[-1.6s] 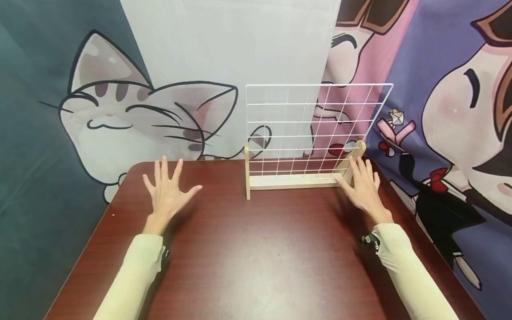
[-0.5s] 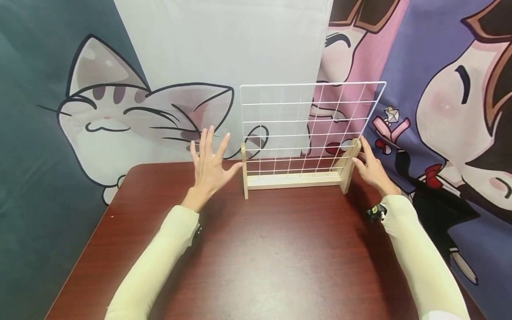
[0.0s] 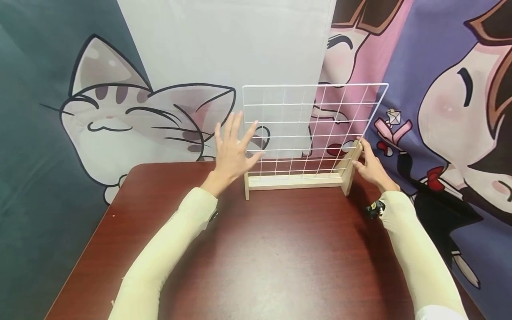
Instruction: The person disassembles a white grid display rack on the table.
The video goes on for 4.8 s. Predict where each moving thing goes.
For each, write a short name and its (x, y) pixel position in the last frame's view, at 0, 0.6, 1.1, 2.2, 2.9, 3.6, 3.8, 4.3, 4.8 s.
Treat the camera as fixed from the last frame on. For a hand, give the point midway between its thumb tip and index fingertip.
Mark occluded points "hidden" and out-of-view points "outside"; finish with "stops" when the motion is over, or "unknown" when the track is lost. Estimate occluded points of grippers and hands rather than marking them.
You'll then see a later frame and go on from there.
left hand: (260, 137) (280, 126) (289, 120) (291, 121) (291, 121) (290, 118) stops

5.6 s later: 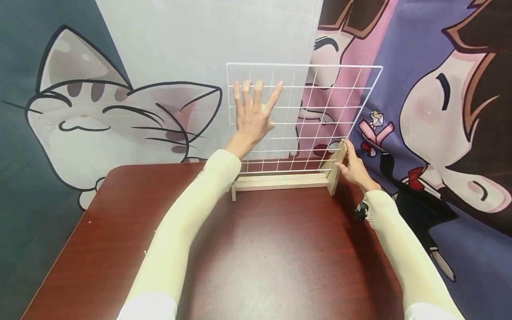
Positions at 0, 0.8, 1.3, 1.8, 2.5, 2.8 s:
white wire grid panel: (294, 123) (297, 111) (298, 105) (300, 99) (303, 82) (303, 72)
left hand: (277, 101) (280, 86) unknown

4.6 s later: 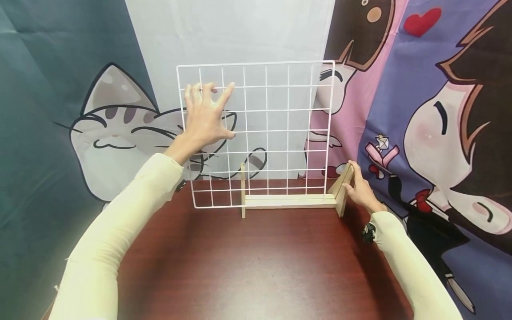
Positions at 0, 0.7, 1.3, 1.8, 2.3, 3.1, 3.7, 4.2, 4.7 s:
white wire grid panel: (256, 133) (225, 153) (206, 173) (194, 186) (178, 195) (173, 207) (172, 212) (176, 214) (176, 215)
left hand: (233, 109) (203, 133) (184, 151) (173, 162) (159, 172) (159, 184) (159, 193) (162, 195) (165, 198)

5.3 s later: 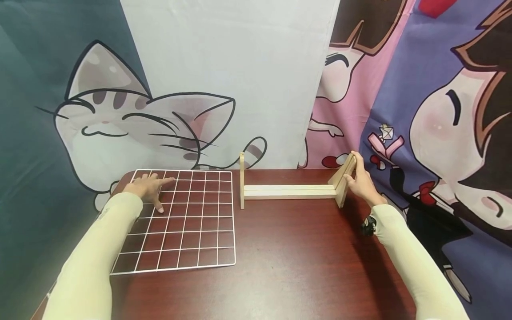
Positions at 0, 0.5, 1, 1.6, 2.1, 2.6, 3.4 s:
white wire grid panel: (178, 213) (177, 218) (177, 222) stops

